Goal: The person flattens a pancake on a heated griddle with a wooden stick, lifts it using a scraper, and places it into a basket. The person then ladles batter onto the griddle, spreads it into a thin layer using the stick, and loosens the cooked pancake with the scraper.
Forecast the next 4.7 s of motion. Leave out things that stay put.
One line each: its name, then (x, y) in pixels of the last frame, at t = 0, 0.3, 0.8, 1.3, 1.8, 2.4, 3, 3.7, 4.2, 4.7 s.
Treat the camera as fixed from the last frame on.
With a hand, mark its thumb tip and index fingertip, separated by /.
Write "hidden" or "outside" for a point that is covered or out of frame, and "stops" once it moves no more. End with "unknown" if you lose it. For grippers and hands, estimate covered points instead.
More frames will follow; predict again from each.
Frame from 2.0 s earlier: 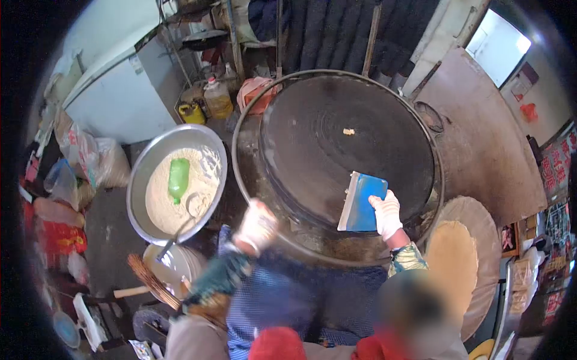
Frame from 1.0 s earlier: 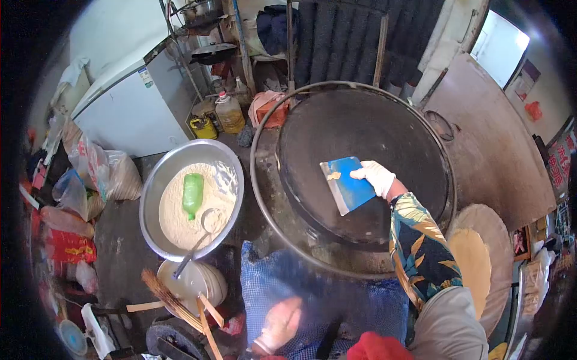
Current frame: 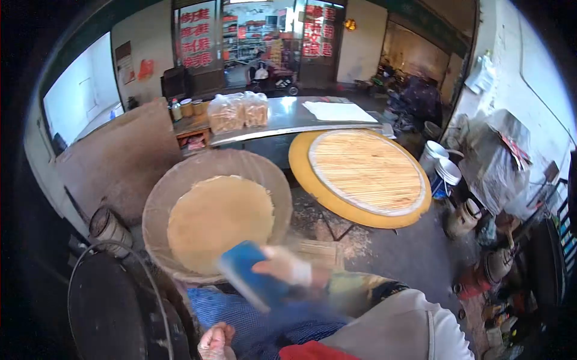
blue scraper with metal edge: (252, 274) (304, 264) (300, 258) hidden hidden hidden hidden hidden hidden hidden
long flat wooden spreading stick: outside outside outside outside outside hidden hidden outside hidden (131, 337)
left hand: (224, 332)/(229, 326) (304, 344)/(304, 335) outside unknown
right hand: (258, 271)/(256, 263) (314, 268)/(311, 262) (297, 277)/(296, 258) outside outside outside outside outside outside (173, 359)/(180, 359)

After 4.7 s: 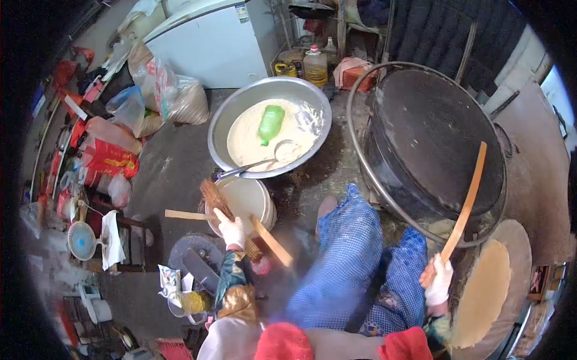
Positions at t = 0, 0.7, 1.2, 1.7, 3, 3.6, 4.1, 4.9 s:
long flat wooden spreading stick: (467, 207) (434, 186) (437, 172) (436, 184) (443, 174) (476, 181) (485, 194) (501, 220)
metal ladle with blue handle: (259, 163) (259, 163) (277, 162) (283, 134) (283, 159) hidden hidden (269, 167)
left hand: (237, 219)/(214, 208) (274, 180)/(263, 167) (279, 166)/(277, 170) (273, 148)/(268, 137) (276, 176)/(276, 173) (313, 166)/(307, 175) unknown
right hand: (438, 254)/(434, 261) (386, 264)/(383, 267) (400, 262)/(398, 267) (401, 274)/(400, 275) (406, 262)/(404, 266) (416, 267)/(410, 266) unknown

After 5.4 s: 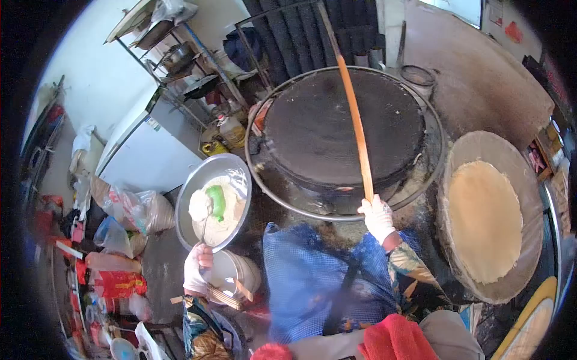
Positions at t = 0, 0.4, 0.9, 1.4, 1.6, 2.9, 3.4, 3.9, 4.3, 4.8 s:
long flat wooden spreading stick: (358, 130) (399, 129) (409, 129) (424, 131) (427, 132) (367, 161) (367, 160) (371, 152) (378, 158) (365, 160)
metal ladle with blue handle: (203, 229) (266, 161) (355, 159) (335, 150) (296, 153) (232, 238) stops
left hand: (201, 247)/(201, 247) (260, 211)/(253, 190) (318, 195)/(329, 175) (321, 203)/(313, 180) (310, 209)/(295, 190) (360, 234)/(352, 214) (354, 232)/(351, 214) (338, 229)/(335, 213) (326, 226)/(320, 212) (309, 220)/(300, 206)
right hand: (364, 202)/(369, 205) (399, 185)/(401, 191) (399, 186)/(402, 191) (404, 187)/(405, 187) (421, 187)/(416, 193) (401, 205)/(412, 205) (406, 200)/(416, 199) (409, 200)/(419, 201) (412, 205)/(423, 204) (410, 200)/(419, 200)

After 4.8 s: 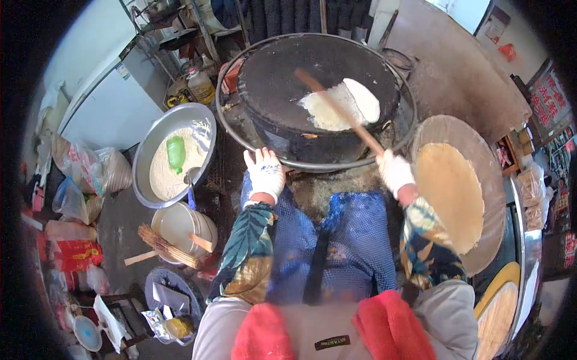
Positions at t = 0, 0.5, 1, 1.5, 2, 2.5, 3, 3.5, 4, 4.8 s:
long flat wooden spreading stick: (341, 112) (363, 104) (353, 108) (348, 101) (364, 101) (356, 108) (363, 110) (366, 102) (361, 109) (352, 104)
left hand: (277, 165)/(269, 150) (314, 177)/(307, 161) (299, 177)/(288, 156) (276, 166)/(265, 150) (317, 183)/(308, 161) (299, 178)/(289, 158) (279, 171)/(269, 152) (317, 184)/(308, 161) (292, 174)/(288, 157) (263, 160)/(260, 146)
right hand: (382, 155)/(391, 157) (389, 150)/(396, 152) (384, 154)/(392, 156) (386, 150)/(392, 152) (392, 149)/(399, 150) (390, 148)/(398, 150) (389, 147)/(395, 151) (390, 145)/(397, 148) (391, 156)/(399, 158) (393, 150)/(401, 151)

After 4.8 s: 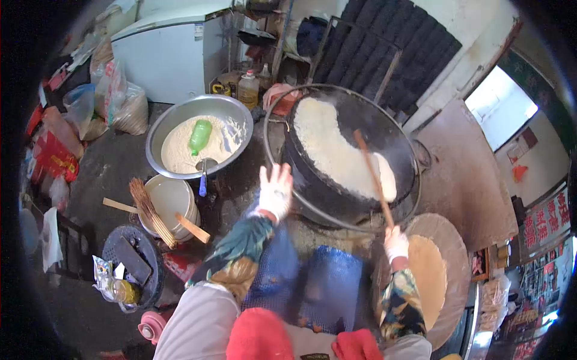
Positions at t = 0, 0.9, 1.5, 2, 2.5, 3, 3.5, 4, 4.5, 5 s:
long flat wooden spreading stick: (375, 178) (376, 176) (375, 175) (391, 182) (388, 182) (370, 189) (374, 174) (388, 183) (375, 184) (388, 179)
round black rotating griddle with ring rail: (352, 146) (360, 151) (366, 149) (370, 149) (368, 150) (365, 149) (361, 146) (362, 148) (359, 148) (357, 146)
left hand: (288, 189)/(290, 176) (305, 208)/(305, 193) (294, 200)/(296, 179) (314, 229)/(320, 208) (302, 213)/(302, 194) (287, 197)/(287, 179) (312, 225)/(316, 204) (302, 212)/(302, 193) (286, 193)/(286, 177) (317, 226)/(318, 206)

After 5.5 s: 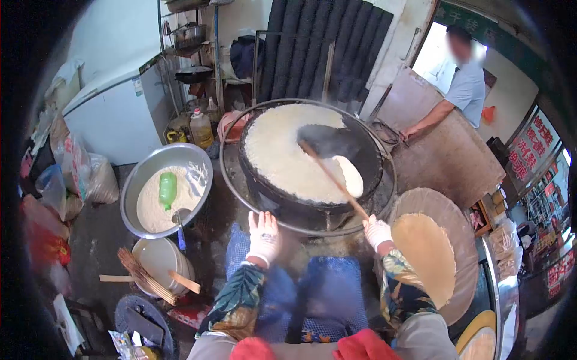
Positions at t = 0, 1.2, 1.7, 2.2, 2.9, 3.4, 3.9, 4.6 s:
long flat wooden spreading stick: (334, 180) (334, 187) (347, 176) (355, 184) (338, 182) (351, 176) (348, 175) (334, 183)
round black rotating griddle with ring rail: (311, 154) (328, 156) (326, 154) (320, 154) (321, 154) (303, 159) (299, 161) (304, 163)
left hand: (277, 232)/(271, 216) (293, 246)/(289, 225) (274, 233)/(266, 215) (256, 223)/(249, 204) (284, 237)/(278, 217) (264, 224)/(257, 208) (293, 239)/(287, 221) (270, 227)/(263, 212)

